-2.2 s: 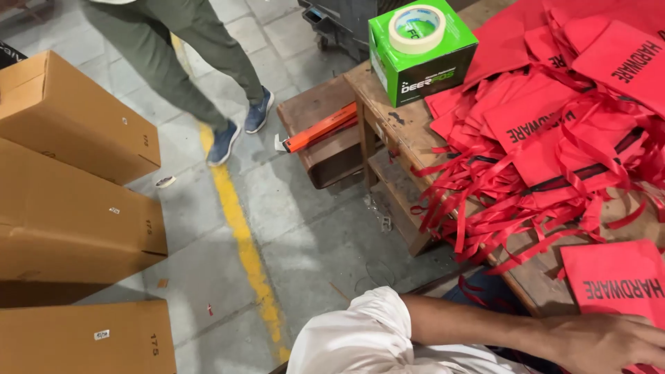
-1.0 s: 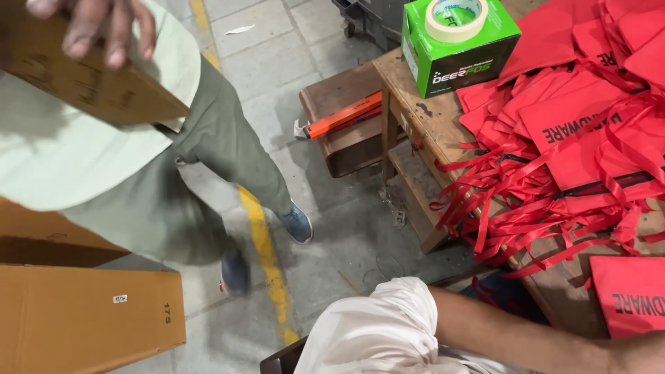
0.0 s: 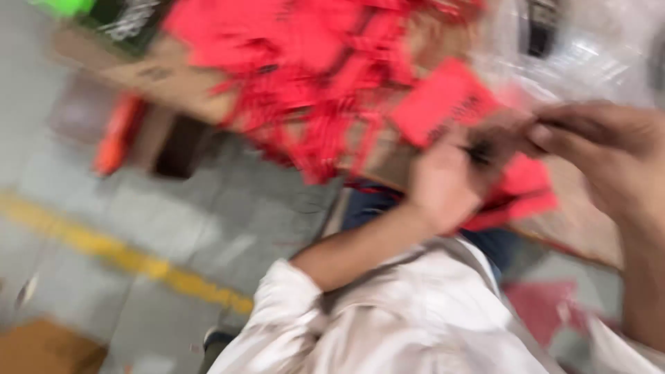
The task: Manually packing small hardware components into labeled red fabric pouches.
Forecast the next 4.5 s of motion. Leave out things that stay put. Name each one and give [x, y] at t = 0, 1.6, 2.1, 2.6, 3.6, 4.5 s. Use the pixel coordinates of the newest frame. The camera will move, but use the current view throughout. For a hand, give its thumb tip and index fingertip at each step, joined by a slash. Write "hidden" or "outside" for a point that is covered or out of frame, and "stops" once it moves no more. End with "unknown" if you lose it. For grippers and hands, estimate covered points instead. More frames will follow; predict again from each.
handful of small black screws: [478, 154] [479, 167] stops
left hand: [463, 130]/[505, 132] [445, 132]/[500, 134] stops

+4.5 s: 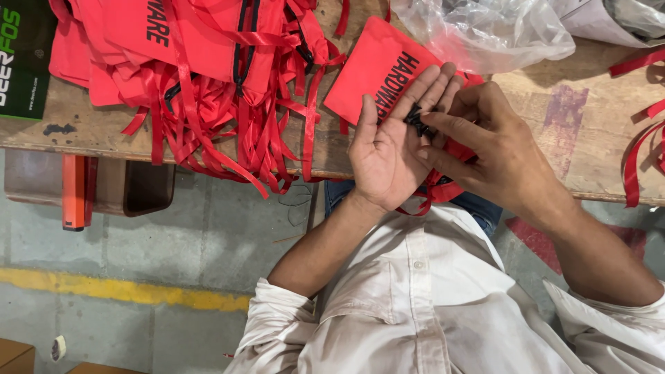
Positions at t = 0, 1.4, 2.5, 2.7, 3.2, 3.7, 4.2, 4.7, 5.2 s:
red HARDWARE drawstring pouch: [387, 75] [387, 75] [387, 75] [387, 75] [387, 75] [387, 75] [396, 72] [430, 68] [402, 81]
handful of small black screws: [420, 122] [422, 121] [508, 102] [500, 104] [494, 110] [491, 115] [479, 136] hidden hidden
left hand: [363, 94]/[437, 69] [368, 92]/[441, 65] [435, 95]/[440, 75] [450, 112]/[446, 91] [436, 116]/[427, 107] [438, 105]/[430, 98] [441, 108]/[433, 98] [469, 109]/[463, 101] [437, 113]/[430, 105]
right hand: [425, 155]/[425, 117] [564, 112]/[526, 84] [606, 89]/[516, 67] [595, 94]/[514, 68] [590, 100]/[504, 75] [589, 102]/[496, 80] [567, 104]/[474, 103] [595, 46]/[461, 58] [491, 129]/[464, 114]

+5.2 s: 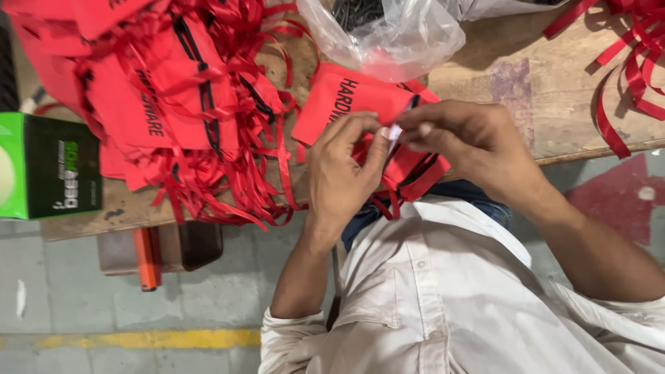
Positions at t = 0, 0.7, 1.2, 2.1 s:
left hand: [376, 128]/[368, 123] [374, 192]/[355, 156] [381, 190]/[367, 165] [380, 185]/[353, 161]
right hand: [426, 130]/[403, 122] [389, 190]/[378, 164] [393, 171]/[389, 159] [386, 175]/[388, 167]

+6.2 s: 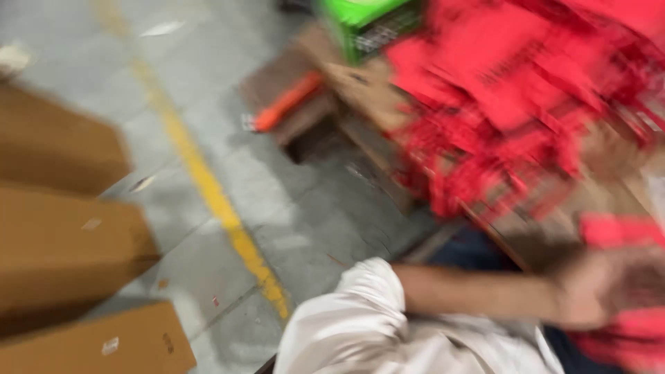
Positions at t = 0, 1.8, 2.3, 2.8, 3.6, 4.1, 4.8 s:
left hand: [629, 266]/[648, 278] [571, 243]/[632, 269] [572, 242]/[635, 272] [572, 241]/[633, 271] [573, 239]/[638, 271] [574, 238]/[640, 270] [583, 239]/[648, 271]

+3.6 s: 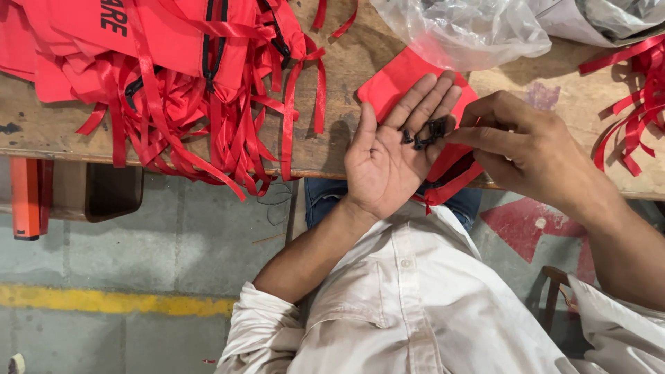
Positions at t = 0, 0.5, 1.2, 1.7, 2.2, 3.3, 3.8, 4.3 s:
red HARDWARE drawstring pouch: [426, 112] [426, 112] [426, 112] [426, 112] [426, 112] [456, 88] [496, 106] [513, 101]
handful of small black screws: [425, 134] [422, 134] [427, 129] [456, 120] [486, 112] [501, 157] [489, 137] hidden
left hand: [363, 101]/[433, 77] [362, 99]/[433, 74] [367, 95]/[437, 71] [470, 110]/[496, 61] [447, 130]/[442, 114] [452, 132]/[442, 129] [477, 144]/[470, 137] [456, 126]/[448, 121]
right hand: [482, 151]/[453, 138] [464, 147]/[432, 135] [475, 128]/[462, 107] [494, 97]/[448, 89] [586, 97]/[494, 64] [589, 118]/[489, 113] [569, 96]/[475, 102] [585, 90]/[478, 99]

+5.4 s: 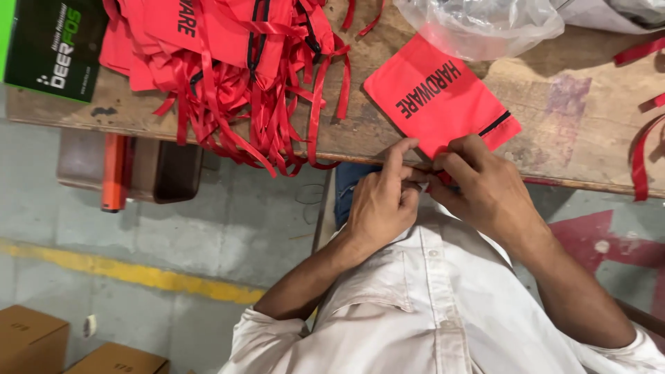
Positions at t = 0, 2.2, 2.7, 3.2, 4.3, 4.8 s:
left hand: [408, 188]/[411, 138] [482, 201]/[489, 180] [444, 172]/[443, 157] [367, 129]/[364, 118] [379, 127]/[372, 109] [387, 137]/[383, 114]

